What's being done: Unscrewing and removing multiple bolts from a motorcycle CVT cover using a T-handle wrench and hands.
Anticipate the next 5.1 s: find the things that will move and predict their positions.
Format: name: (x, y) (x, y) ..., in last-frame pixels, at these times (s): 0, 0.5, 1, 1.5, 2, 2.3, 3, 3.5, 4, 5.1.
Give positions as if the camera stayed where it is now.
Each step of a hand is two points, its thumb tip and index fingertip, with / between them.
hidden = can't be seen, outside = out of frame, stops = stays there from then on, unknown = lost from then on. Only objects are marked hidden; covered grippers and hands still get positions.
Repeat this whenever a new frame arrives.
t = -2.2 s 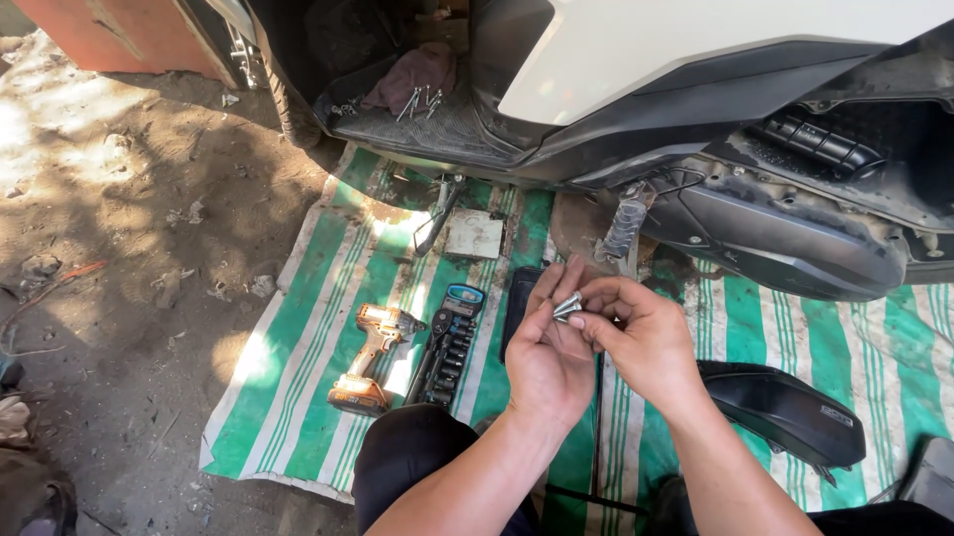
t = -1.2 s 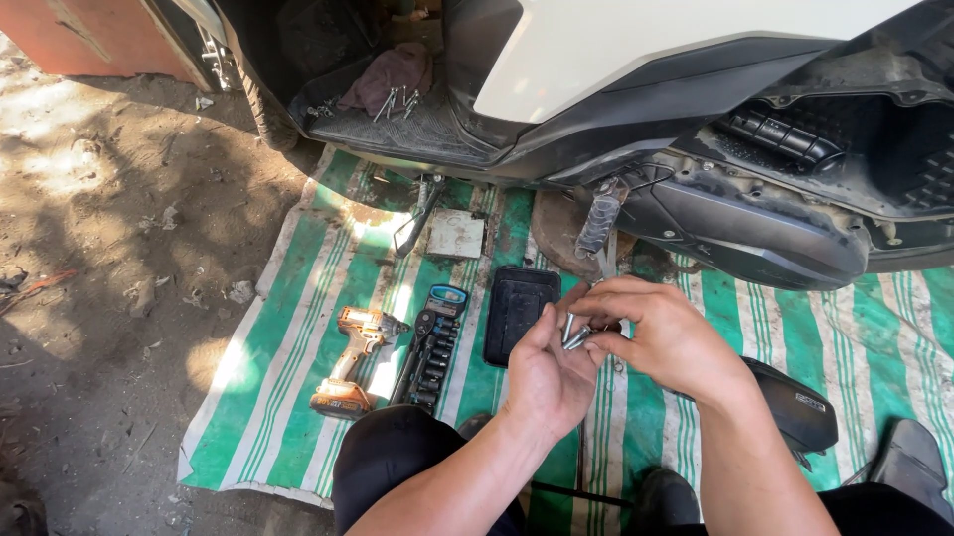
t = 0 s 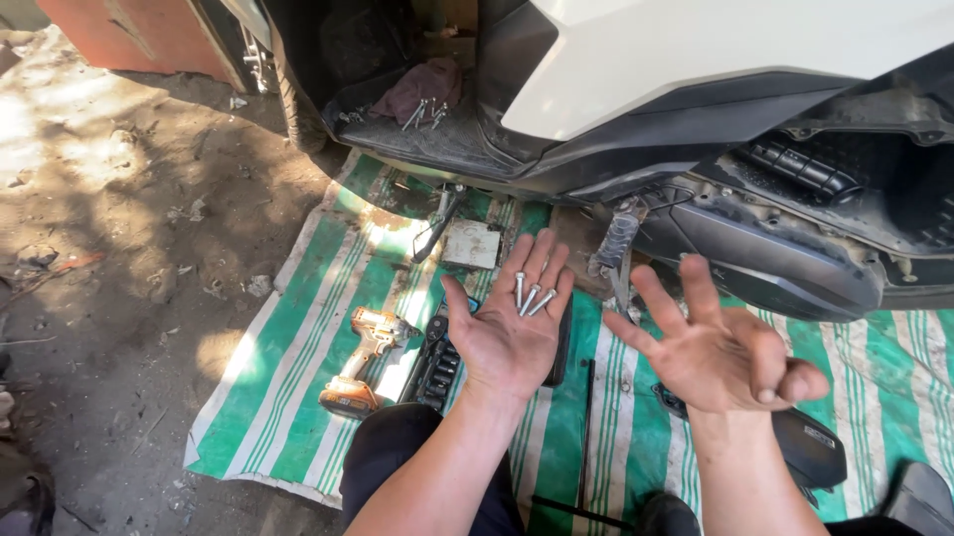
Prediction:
bunch of three silver bolts: (531, 298) (468, 261) (451, 265) (509, 287) (513, 297) (497, 289) (469, 287) (483, 310) (500, 278) (387, 152)
left hand: (440, 276)/(528, 241) (387, 260)/(454, 208) (373, 252)/(438, 212) (441, 255)/(503, 236) (451, 253)/(520, 244) (449, 252)/(506, 239) (394, 262)/(462, 226) (414, 256)/(481, 251) (469, 263)/(492, 265) (382, 156)/(378, 160)
right hand: (788, 404)/(776, 403) (650, 331)/(623, 294) (604, 283)/(601, 233) (547, 301)/(514, 260) (542, 305)/(510, 287) (495, 315)/(487, 249) (488, 293)/(473, 222) (487, 319)/(483, 301) (508, 286)/(507, 276) (552, 236)/(549, 234)

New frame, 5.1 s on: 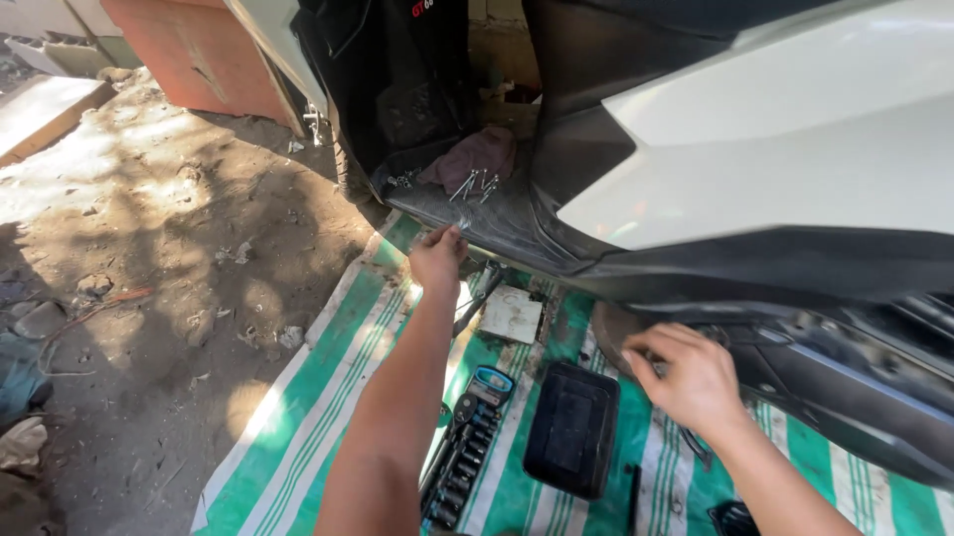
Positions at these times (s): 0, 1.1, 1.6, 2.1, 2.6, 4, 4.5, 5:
bunch of three silver bolts: (461, 225) (486, 156) stops
black plastic CVT cover: (850, 409) (850, 409) (850, 409) (850, 409) (850, 409) (873, 401) (868, 401) (831, 389)
left hand: (454, 227)/(450, 229) (440, 180)/(443, 172) (475, 253)/(458, 229) (668, 452)/(664, 443) (643, 366)/(637, 364) (690, 306)/(674, 283) (676, 286)/(656, 282) (720, 384)/(686, 383)
right hand: (632, 352)/(628, 348) (637, 354)/(635, 350) (628, 321)/(628, 325) (780, 489)/(767, 484) outside outside outside outside

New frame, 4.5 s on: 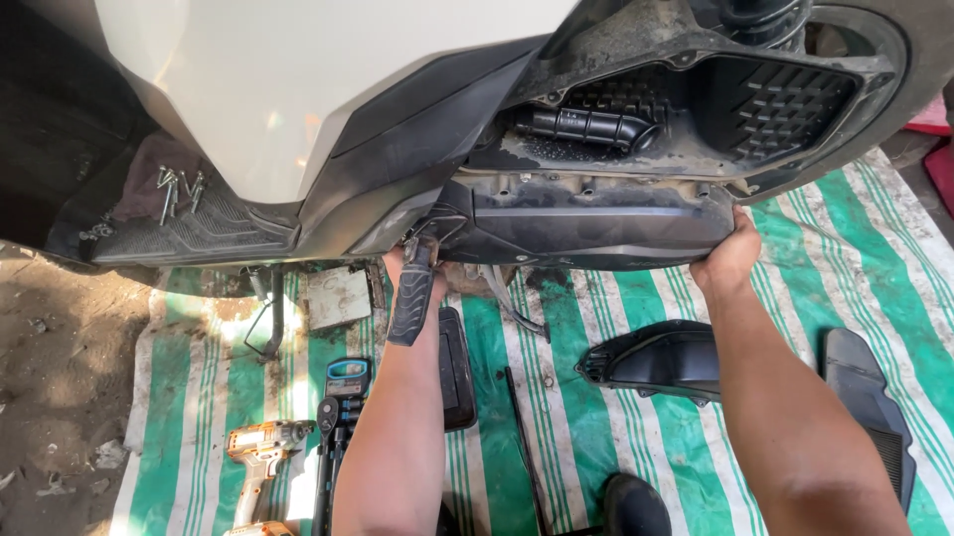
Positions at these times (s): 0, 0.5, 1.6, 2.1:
black plastic CVT cover: (596, 232) (592, 226) (563, 232) (558, 230)
left hand: (399, 216)/(398, 215) (477, 287)/(460, 298) (444, 175)/(435, 179) (447, 186)/(433, 189)
right hand: (746, 202)/(722, 195) (742, 209)/(719, 192) (721, 219)/(703, 209) (722, 225)/(697, 210)

